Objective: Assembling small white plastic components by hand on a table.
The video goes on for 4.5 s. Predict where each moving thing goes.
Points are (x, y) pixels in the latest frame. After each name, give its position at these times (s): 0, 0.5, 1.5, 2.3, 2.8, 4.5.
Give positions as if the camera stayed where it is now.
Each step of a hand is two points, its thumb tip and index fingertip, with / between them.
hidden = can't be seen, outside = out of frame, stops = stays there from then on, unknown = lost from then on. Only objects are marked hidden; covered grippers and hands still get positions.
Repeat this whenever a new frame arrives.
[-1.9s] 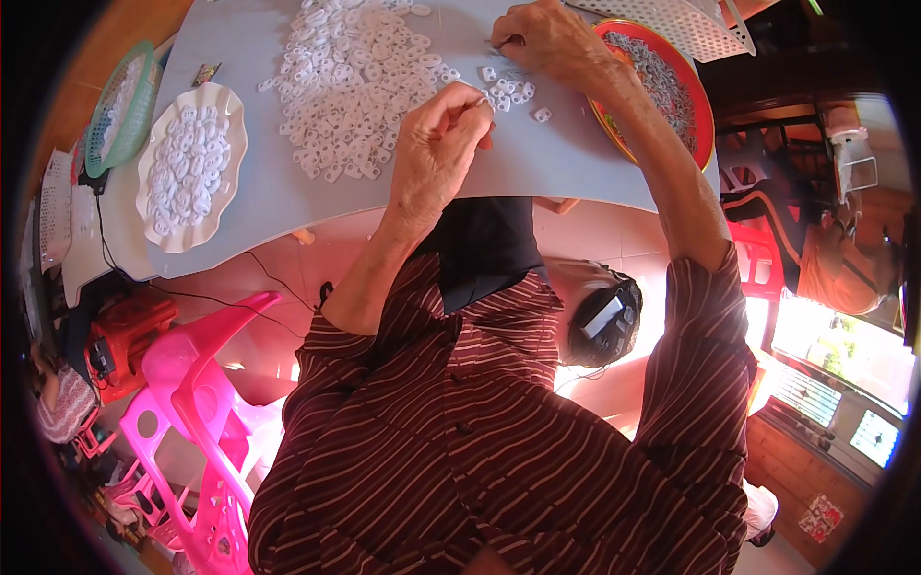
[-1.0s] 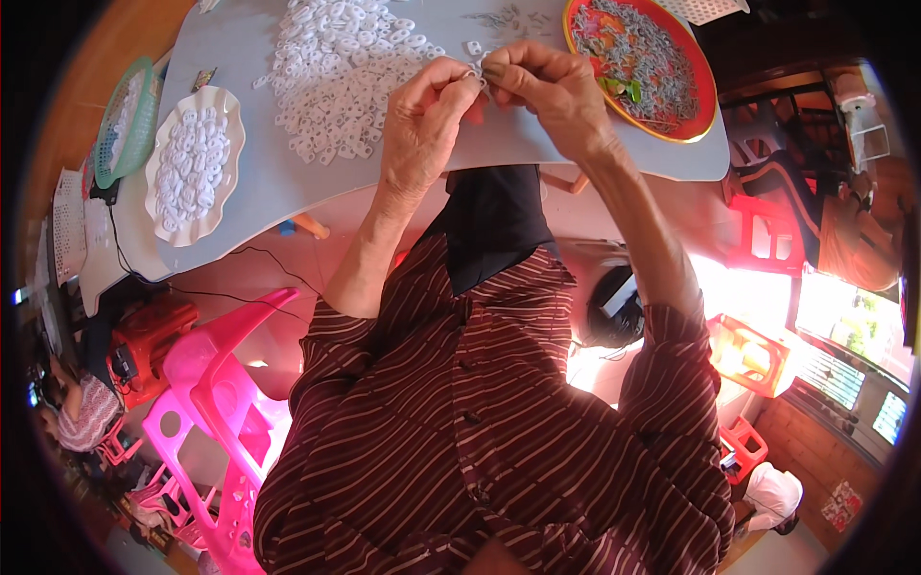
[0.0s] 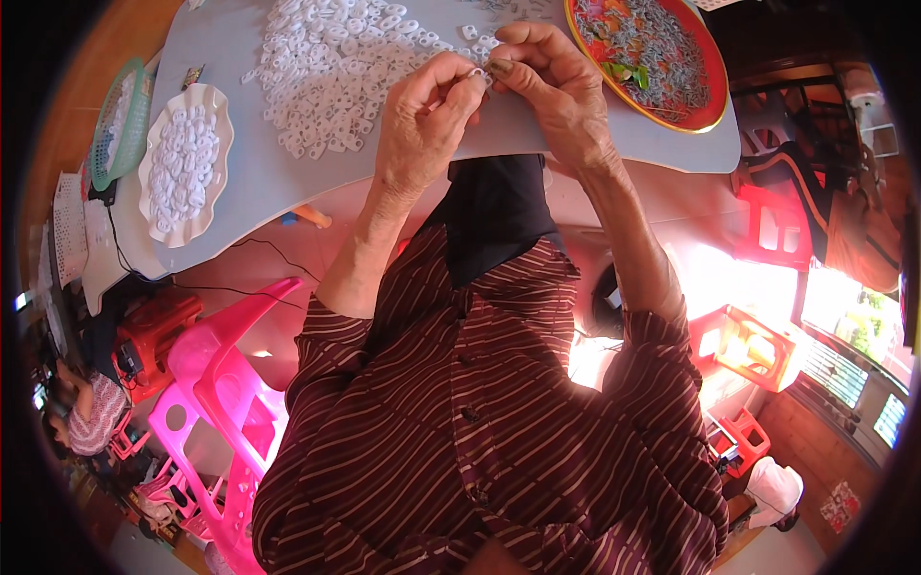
small white plastic insert: (481, 75) (484, 73) (486, 71) (489, 68) (489, 70) (501, 50)
left hand: (480, 79)/(479, 87) (482, 80)/(480, 89) (486, 83)/(484, 90) outside (389, 10)/outside (472, 29)/(477, 21)
right hand: (502, 65)/(498, 37) (500, 65)/(491, 57) (496, 63)/(493, 75) (497, 65)/(495, 69) (496, 70)/(490, 69) (508, 55)/(515, 30)

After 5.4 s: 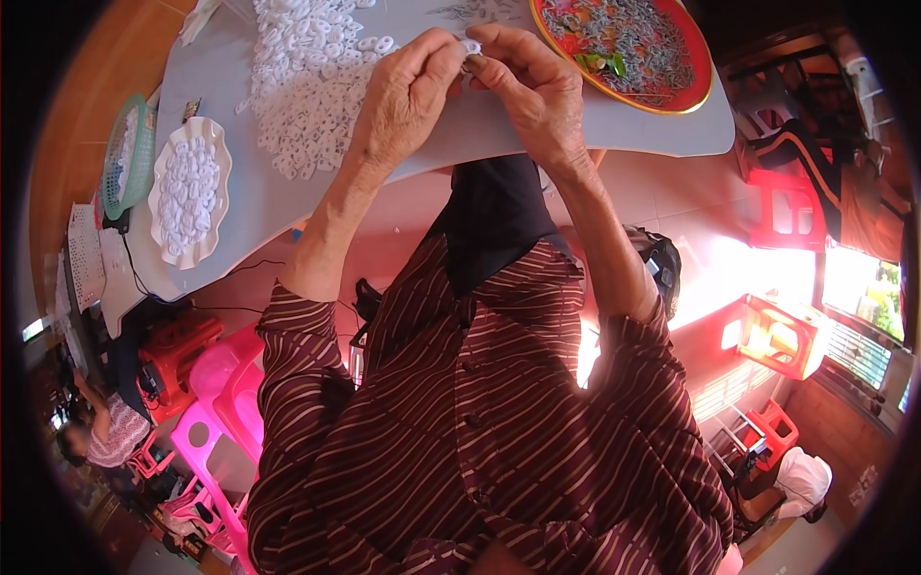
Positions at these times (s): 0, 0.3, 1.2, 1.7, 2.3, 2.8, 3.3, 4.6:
white oval plastic shell: (469, 47) (462, 61) (466, 61) (465, 66) (471, 67) (475, 70) (471, 68) hidden
left hand: (462, 49)/(457, 55) (451, 47)/(448, 59) (453, 54)/(454, 68) (444, 46)/(453, 67) (455, 52)/(462, 68) (458, 57)/(459, 67) (456, 54)/(459, 72) (405, 63)/(428, 106)
right hand: (476, 66)/(473, 34) (461, 83)/(461, 48) (464, 76)/(467, 62) (456, 83)/(461, 59) (462, 83)/(474, 63) (467, 85)/(477, 67) (463, 84)/(476, 68) outside

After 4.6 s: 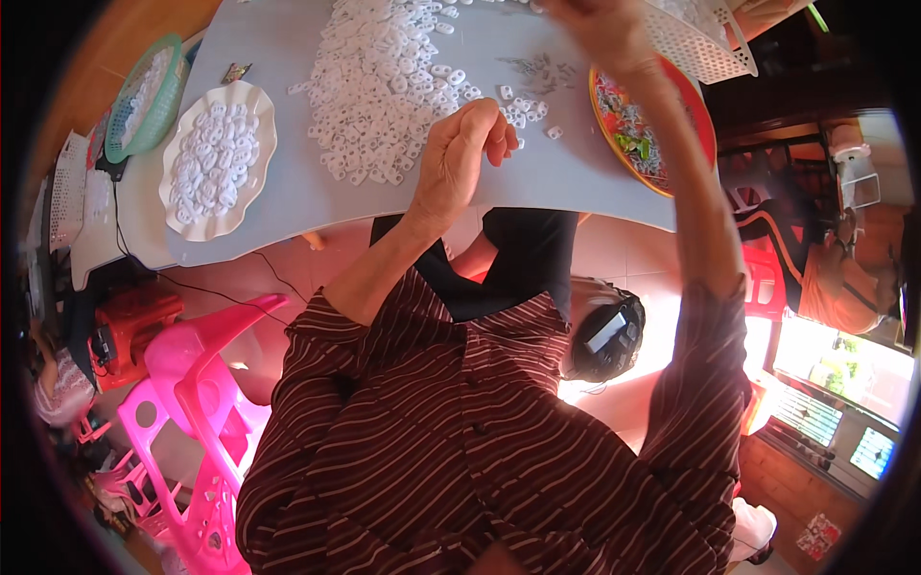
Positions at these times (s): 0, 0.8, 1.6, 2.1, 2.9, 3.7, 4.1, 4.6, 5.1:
small metal spring clip: hidden hidden (483, 65) (494, 68) (493, 70) (501, 63) (513, 55) (533, 53) (524, 94)
left hand: (482, 105)/(486, 148) (477, 104)/(485, 146) (488, 104)/(497, 143) (481, 80)/(499, 84) (486, 72)/(494, 69) (486, 49)/(494, 54) (507, 57)/(508, 58) (501, 52)/(496, 62) (484, 68)/(483, 61)
right hand: outside (506, 51)/(511, 50) (496, 68)/(481, 61) (508, 65)/(496, 44) (511, 68)/(503, 39) (518, 65)/(514, 41) (529, 61)/(524, 36) (549, 51)/(541, 41) (537, 128)/(528, 119)

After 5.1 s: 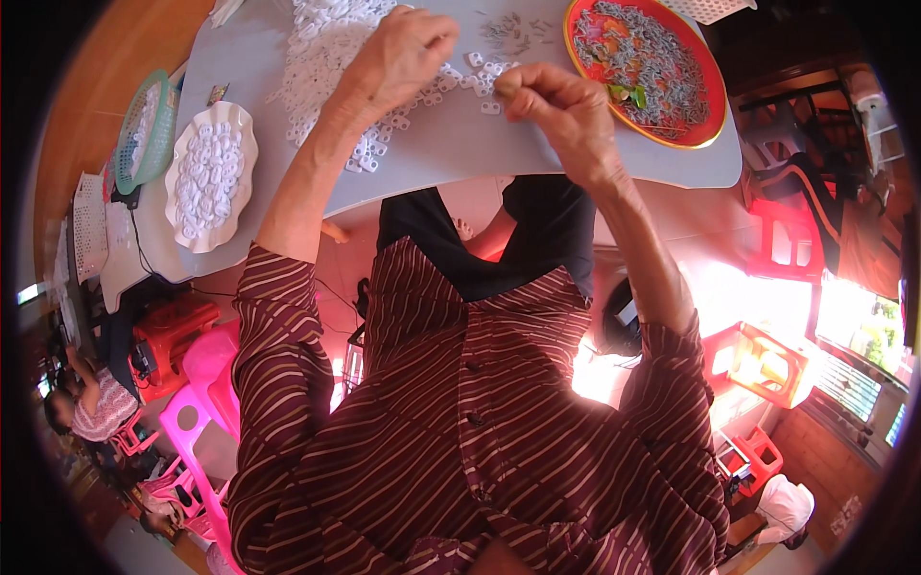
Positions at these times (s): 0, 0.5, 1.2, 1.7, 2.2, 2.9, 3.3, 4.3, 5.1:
small metal spring clip: (492, 57) (490, 100) (505, 87) (507, 86) (506, 86) (504, 90) hidden hidden hidden
small white plastic insert: hidden hidden (500, 78) (497, 83) (496, 83) (497, 86) (499, 87) (493, 88) (504, 99)
left hand: (448, 39)/(448, 32) (473, 57)/(467, 49) (493, 87)/(497, 80) (490, 86)/(493, 82) (487, 87)/(489, 80) (490, 90)/(492, 80) (490, 97)/(487, 89) (484, 85)/(485, 89) (500, 108)/(499, 109)
right hand: (510, 90)/(500, 82) (502, 108)/(494, 98) (515, 92)/(513, 67) (514, 91)/(514, 66) (512, 92)/(512, 66) (513, 94)/(513, 68) (509, 101)/(509, 79) (507, 101)/(504, 95) (504, 93)/(507, 101)

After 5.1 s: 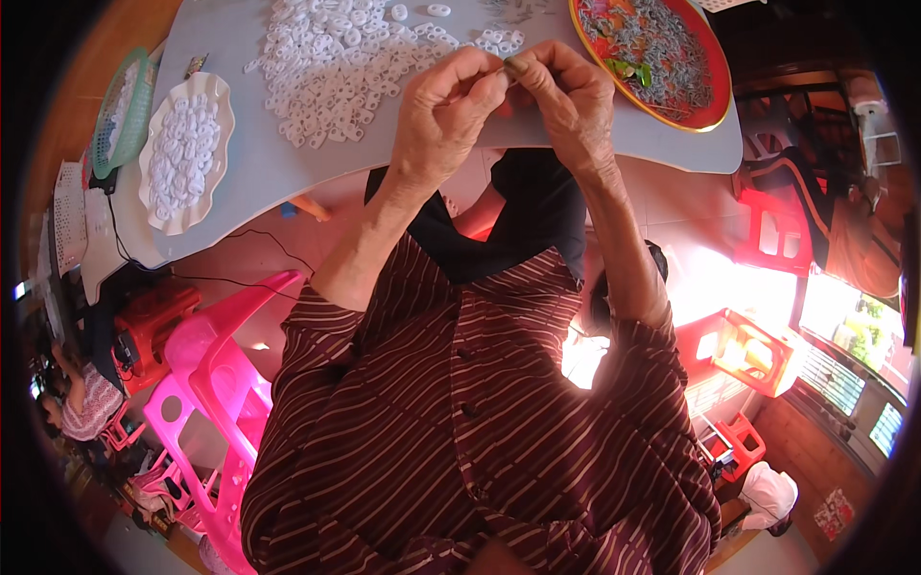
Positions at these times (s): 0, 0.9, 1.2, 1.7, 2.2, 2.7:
white oval plastic shell: (439, 10) (439, 10) (450, 9) (466, 8) (497, 42) (507, 36)
small white plastic insert: (507, 69) (503, 63) (507, 59) stops
left hand: (502, 78)/(500, 79) (498, 70)/(499, 72) (442, 8)/outside (455, 11)/(457, 1) (485, 41)/(485, 20) (485, 22)/(497, 13)
right hand: (507, 63)/(509, 72) (515, 61)/(508, 66) (518, 56)/(508, 58) (516, 56)/(506, 50) (524, 54)/(514, 40) (516, 59)/(526, 30)

